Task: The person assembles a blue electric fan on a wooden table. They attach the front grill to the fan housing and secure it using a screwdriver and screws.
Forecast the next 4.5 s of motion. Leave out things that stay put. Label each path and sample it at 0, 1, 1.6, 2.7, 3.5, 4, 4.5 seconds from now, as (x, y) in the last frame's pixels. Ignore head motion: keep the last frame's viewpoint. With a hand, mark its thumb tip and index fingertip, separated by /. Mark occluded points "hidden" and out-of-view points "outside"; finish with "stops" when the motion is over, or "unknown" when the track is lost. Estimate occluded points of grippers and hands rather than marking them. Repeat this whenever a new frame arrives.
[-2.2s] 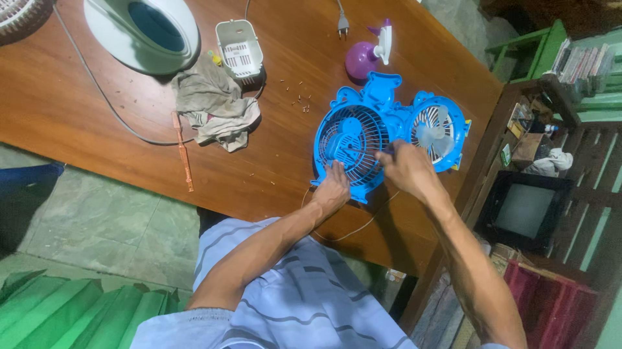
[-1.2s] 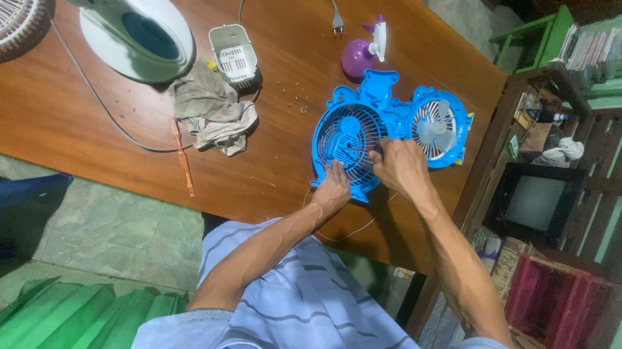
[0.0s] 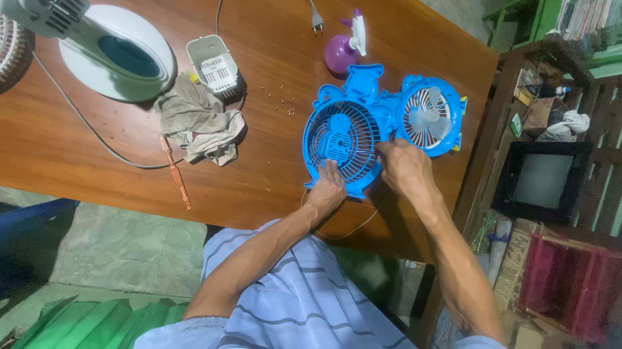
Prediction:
purple-handled screwdriver: (379, 153) (401, 158) (299, 147) (295, 149) (295, 150) (292, 149) (287, 145)
left hand: (337, 186)/(335, 170) (349, 193)/(344, 176) (302, 155)/(307, 173) (302, 155)/(303, 170) (302, 156)/(301, 172) (303, 156)/(299, 172) (292, 152)/(298, 171)
right hand: (382, 158)/(379, 148) (401, 162)/(401, 158) (343, 143)/(352, 150) (339, 144)/(347, 143) (338, 142)/(346, 147) (340, 143)/(347, 145) (359, 144)/(357, 155)

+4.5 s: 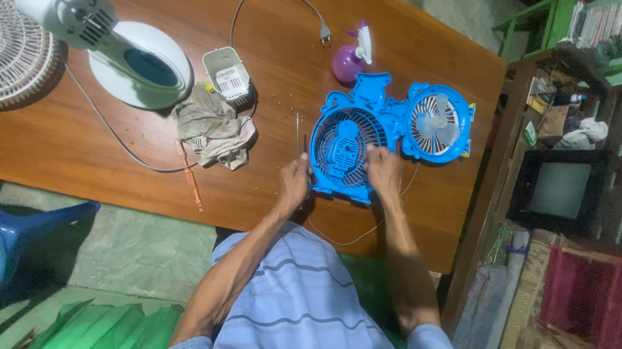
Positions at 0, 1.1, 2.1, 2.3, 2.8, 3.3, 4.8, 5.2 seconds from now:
purple-handled screwdriver: (298, 148) (322, 187) (350, 198) (347, 201) (350, 205) (375, 207) (384, 212) (390, 208)
small metal screw: (275, 194) hidden hidden (263, 195) (277, 195) (294, 195) (321, 206) (326, 198)
left hand: (304, 155)/(310, 174) (323, 182)/(330, 187) (242, 190)/(240, 188) (258, 200)/(254, 197) (263, 197)/(261, 194) (287, 192)/(288, 189) (313, 201)/(314, 206) (317, 195)/(319, 197)
right hand: (370, 146)/(368, 158) (336, 208)/(333, 204) (368, 208)/(365, 203) (367, 208)/(364, 204) (368, 212)/(365, 208) (400, 208)/(394, 206) (409, 217)/(411, 207) (411, 215)/(414, 203)

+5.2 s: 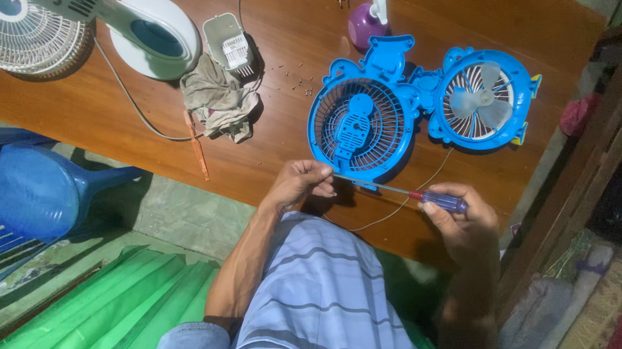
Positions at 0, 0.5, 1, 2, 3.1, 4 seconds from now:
purple-handled screwdriver: (403, 192) (417, 183) (380, 167) (360, 161) (343, 155) (350, 152)
left hand: (326, 170)/(330, 172) (322, 159)/(327, 159) (322, 163)/(318, 167) (311, 154)/(296, 148) (313, 160)/(311, 155) (315, 162)/(312, 156)
right hand: (428, 203)/(435, 189) (436, 196)/(445, 182) (386, 171)/(392, 159) (363, 169)/(363, 154) (343, 156)/(364, 145) (349, 157)/(368, 146)

